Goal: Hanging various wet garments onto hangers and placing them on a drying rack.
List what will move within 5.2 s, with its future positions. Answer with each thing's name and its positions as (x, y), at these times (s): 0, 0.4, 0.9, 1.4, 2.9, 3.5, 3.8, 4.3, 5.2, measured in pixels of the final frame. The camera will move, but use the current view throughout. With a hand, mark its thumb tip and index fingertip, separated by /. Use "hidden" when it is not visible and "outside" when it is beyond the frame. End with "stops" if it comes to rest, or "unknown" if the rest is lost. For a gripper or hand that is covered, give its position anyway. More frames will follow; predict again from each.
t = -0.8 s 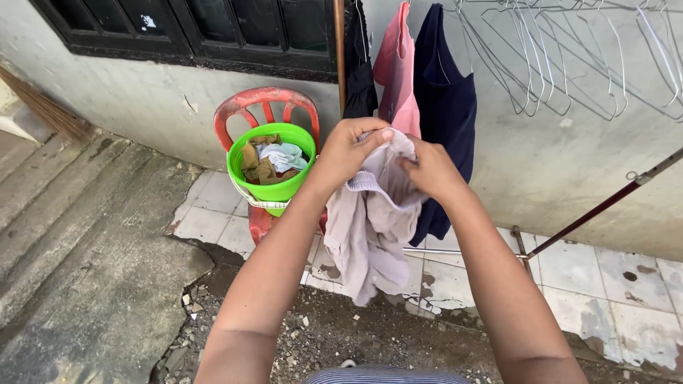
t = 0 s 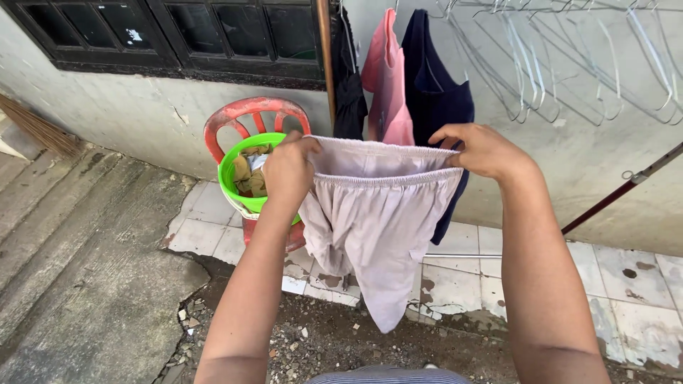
light lilac shorts: (379, 219) (429, 205) (471, 214) (474, 203) (491, 207) (464, 213) (455, 214) (467, 193) (498, 214)
wire hanger: hidden hidden (482, 58) (482, 58) (535, 50) (518, 122) (586, 110) (487, 136) (505, 150)
left hand: (297, 159)/(319, 156) (388, 145)/(418, 128) (449, 153)/(468, 129) (459, 145)/(478, 123) (469, 155)/(490, 131) (449, 153)/(469, 134) (434, 151)/(460, 139) (394, 130)/(440, 110) (424, 155)/(436, 136)
right hand: (450, 165)/(433, 145) (493, 141)/(474, 126) (500, 71)/(488, 58) (477, 76)/(488, 68) (535, 56)/(534, 67) (507, 107)/(507, 91) (606, 89)/(581, 91) (510, 137)/(499, 135) (499, 139)/(484, 137)

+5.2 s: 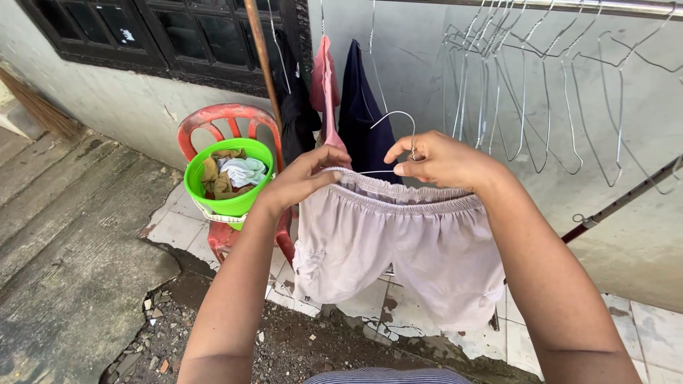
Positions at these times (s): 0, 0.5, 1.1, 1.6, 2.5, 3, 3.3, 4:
light lilac shorts: (397, 243) (435, 267) (465, 280) (434, 198) (394, 179) (405, 171) (400, 167) (382, 196)
wire hanger: (403, 181) (433, 206) (483, 209) (455, 109) (421, 70) (422, 72) (412, 71) (412, 71)
navy sleeveless top: (366, 123) (366, 123) (366, 123) (369, 133) (367, 148) (359, 156) (360, 148) (357, 150)
left hand: (336, 177)/(350, 160) (374, 183)/(384, 186) (394, 148)/(366, 136) (377, 189)/(358, 188) (388, 192)/(378, 181) (350, 235)/(347, 234) (382, 185)/(382, 176) (386, 167)/(378, 129)
right hand: (400, 170)/(389, 166) (435, 191)/(422, 190) (484, 182)/(472, 184) (463, 79)/(451, 71) (425, 73)/(432, 38) (432, 95)/(431, 65) (417, 117)/(422, 70) (390, 122)/(402, 85)

